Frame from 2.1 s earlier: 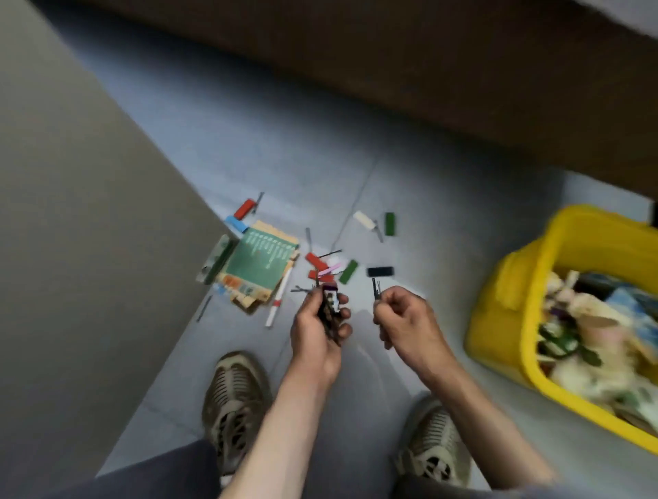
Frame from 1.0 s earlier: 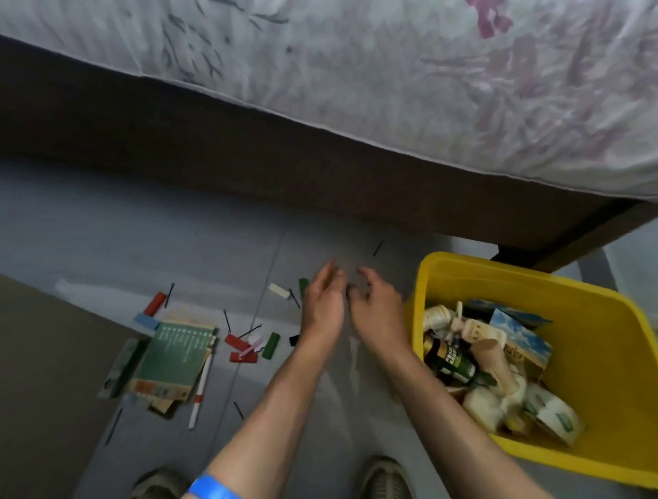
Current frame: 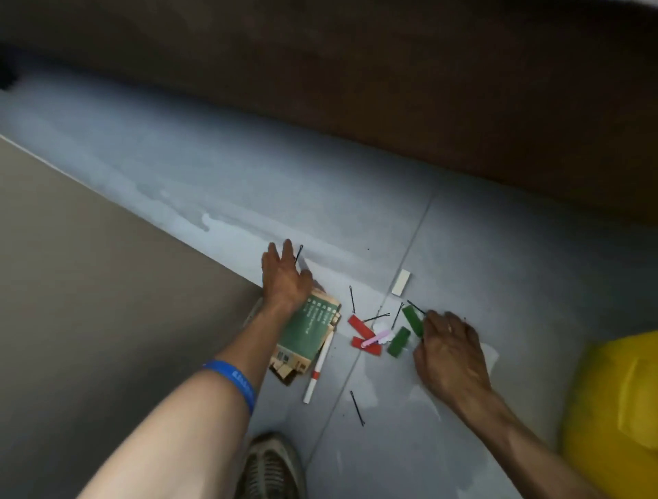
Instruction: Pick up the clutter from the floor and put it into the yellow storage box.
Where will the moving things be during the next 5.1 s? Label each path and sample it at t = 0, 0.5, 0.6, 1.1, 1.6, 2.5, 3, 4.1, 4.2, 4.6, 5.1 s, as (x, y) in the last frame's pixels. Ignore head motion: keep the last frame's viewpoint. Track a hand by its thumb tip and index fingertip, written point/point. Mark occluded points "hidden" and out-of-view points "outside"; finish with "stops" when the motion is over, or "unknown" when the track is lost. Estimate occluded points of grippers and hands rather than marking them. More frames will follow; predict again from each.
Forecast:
stack of green-covered booklets: (306, 333) (301, 369) (325, 364) (368, 374) (393, 392) outside outside stops
blue block: (300, 293) (323, 304) stops
red block: (316, 288) (348, 313) (345, 314) (345, 314) (345, 314) (345, 314) (345, 314) (345, 314) (345, 314) (345, 314) (350, 312)
red block: (361, 327) (360, 327) (357, 336) (352, 337) (352, 337) (352, 337) (352, 337) hidden hidden (355, 404) hidden
red block: (366, 346) (371, 346) (362, 348) hidden hidden (394, 421) (394, 421) (378, 383) (374, 390) (359, 418) (358, 412)
green block: (413, 320) hidden hidden hidden hidden (430, 380) (430, 380) (425, 385) (413, 392) (425, 372) (436, 339)
green block: (399, 342) (399, 342) (399, 342) (399, 342) (399, 342) (399, 342) (399, 342) (399, 342) (398, 386) (423, 368) (434, 336)
black block: (441, 345) (441, 345) (441, 345) (441, 345) (441, 345) (441, 345) (441, 345) (441, 345) (441, 345) (441, 345) (405, 350)
pink and white hair clip: (379, 334) (371, 340) hidden hidden hidden (397, 332) stops
left hand: (307, 268)/(287, 243) (338, 332)/(316, 302) (298, 353)/(267, 334) (343, 374)/(310, 350) (369, 390)/(348, 362) outside (377, 402)/(378, 375) (384, 380)/(372, 372) (382, 383)/(376, 371) (358, 391)/(361, 383) (352, 315)/(344, 314)
right hand: (421, 341)/(425, 312) (371, 314)/(375, 279) (365, 330)/(368, 296) (380, 350)/(386, 314) (380, 385)/(388, 363) outside (474, 429)/(466, 411) (410, 387)/(421, 378) (400, 392)/(410, 381) (414, 369)/(424, 360) (433, 340)/(440, 345)

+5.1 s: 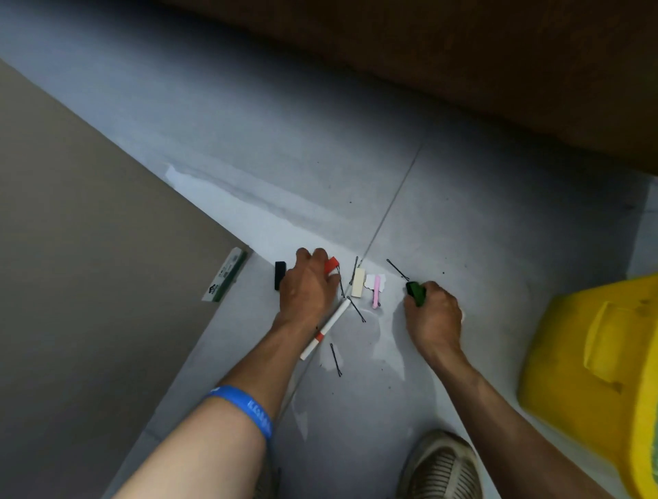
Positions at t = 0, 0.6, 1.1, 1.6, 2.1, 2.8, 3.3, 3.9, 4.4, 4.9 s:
blue block: (302, 263) (302, 263) (302, 263) hidden hidden (350, 306) (381, 314) (435, 330) outside outside
red block: (330, 265) hidden hidden hidden hidden (294, 332) (255, 359) (371, 337) hidden hidden
red block: hidden hidden hidden hidden hidden (293, 353) (258, 365) (374, 339) hidden hidden
red block: (337, 360) (336, 352) hidden hidden hidden (289, 362) (254, 373) (377, 355) hidden hidden
green block: (415, 292) (318, 331) hidden hidden hidden (283, 334) (244, 344) (360, 312) hidden hidden
green block: (413, 289) (320, 337) (296, 339) (282, 319) (270, 301) (288, 309) (254, 342) (370, 308) hidden hidden
black block: (386, 300) (329, 306) (294, 299) (263, 292) (263, 308) (246, 319) (231, 329) hidden hidden hidden
black block: (280, 275) (280, 275) (280, 275) (280, 275) (280, 275) (286, 291) (290, 302) (425, 313) hidden hidden
left hand: (333, 268)/(324, 267) (323, 291)/(345, 298) (283, 279)/(276, 283) (279, 289)/(266, 294) (273, 305)/(256, 292) (289, 302)/(292, 286) (255, 319)/(255, 320) (347, 270)/(373, 279) outside (341, 345)/(341, 339)
right hand: (412, 294)/(418, 299) (325, 321)/(313, 316) (349, 287)/(356, 271) (294, 265)/(287, 247) (307, 279)/(299, 266) (341, 308)/(332, 304) (283, 302)/(298, 300) (422, 297)/(409, 283) outside (403, 349)/(392, 347)

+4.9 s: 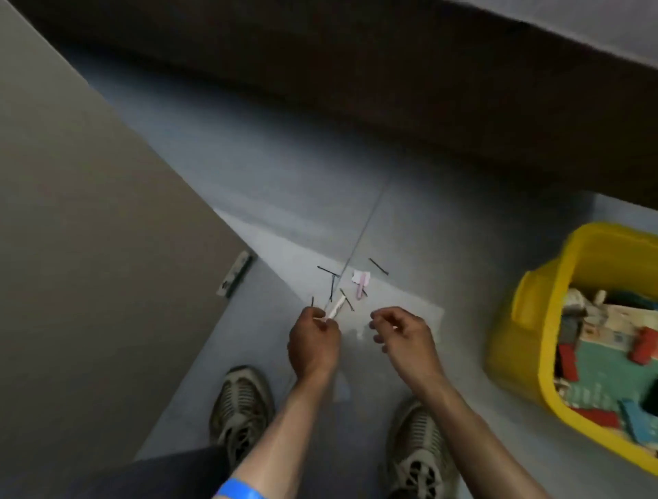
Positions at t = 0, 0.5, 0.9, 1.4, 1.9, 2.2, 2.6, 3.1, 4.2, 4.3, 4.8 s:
white pen with red band: (334, 311) (299, 303) (315, 299) (328, 302) (324, 306) (326, 307) (328, 311) (322, 305) (331, 282) (330, 285) (331, 270)
black bobby pin: (328, 341) (327, 338) (349, 330) (342, 296) (341, 298) (346, 298) (345, 301) hidden hidden hidden hidden
left hand: (329, 323)/(330, 319) (301, 315)/(300, 318) (312, 311)/(307, 311) (315, 311)/(315, 307) (316, 317)/(312, 317) (316, 319)/(311, 316) (318, 323)/(313, 321) (325, 299)/(340, 293) (326, 290)/(322, 293) (324, 294)/(320, 298) (325, 272)/(322, 275)
right hand: (377, 319)/(368, 318) (328, 344)/(335, 348) (345, 333)/(353, 338) (347, 304)/(347, 303) (356, 314)/(353, 312) (345, 298)/(352, 305) (343, 310)/(345, 318) (327, 305)/(331, 309) (375, 288)/(373, 293) (368, 285)/(368, 289) (364, 283)/(366, 286)

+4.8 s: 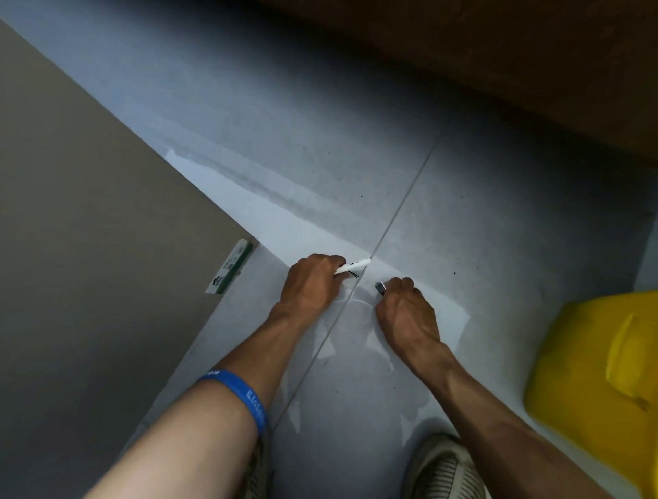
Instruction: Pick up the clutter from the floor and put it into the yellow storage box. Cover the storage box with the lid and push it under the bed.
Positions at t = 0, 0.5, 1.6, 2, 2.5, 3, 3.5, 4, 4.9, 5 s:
white pen with red band: (351, 268) (355, 286) hidden hidden hidden hidden hidden hidden hidden hidden
pink and white hair clip: (380, 288) (395, 289) hidden hidden hidden hidden hidden hidden hidden hidden
left hand: (343, 270)/(339, 273) (350, 290)/(350, 297) unknown
right hand: (391, 289)/(391, 289) (388, 298)/(387, 310) unknown

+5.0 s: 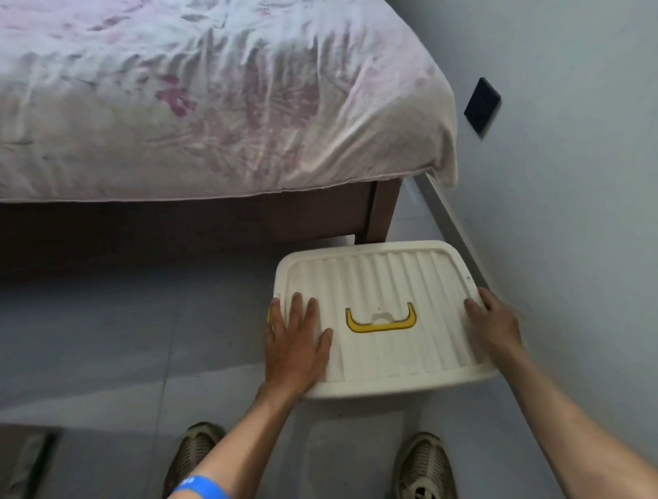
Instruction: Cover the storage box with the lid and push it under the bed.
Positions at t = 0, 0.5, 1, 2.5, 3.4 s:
yellow storage box: (269, 321) (269, 321) (380, 330) (271, 348) (259, 282)
white lid with yellow handle: (382, 319) (378, 319) (382, 320) (261, 338) (251, 259)
left hand: (327, 328)/(310, 298) (293, 328)/(252, 318) (291, 325)/(278, 316) (221, 425)/(165, 372) (191, 282)/(175, 267)
right hand: (469, 300)/(476, 291) (472, 311)/(483, 306) (472, 316)/(482, 306) (332, 394)/(368, 341) (307, 256)/(334, 235)

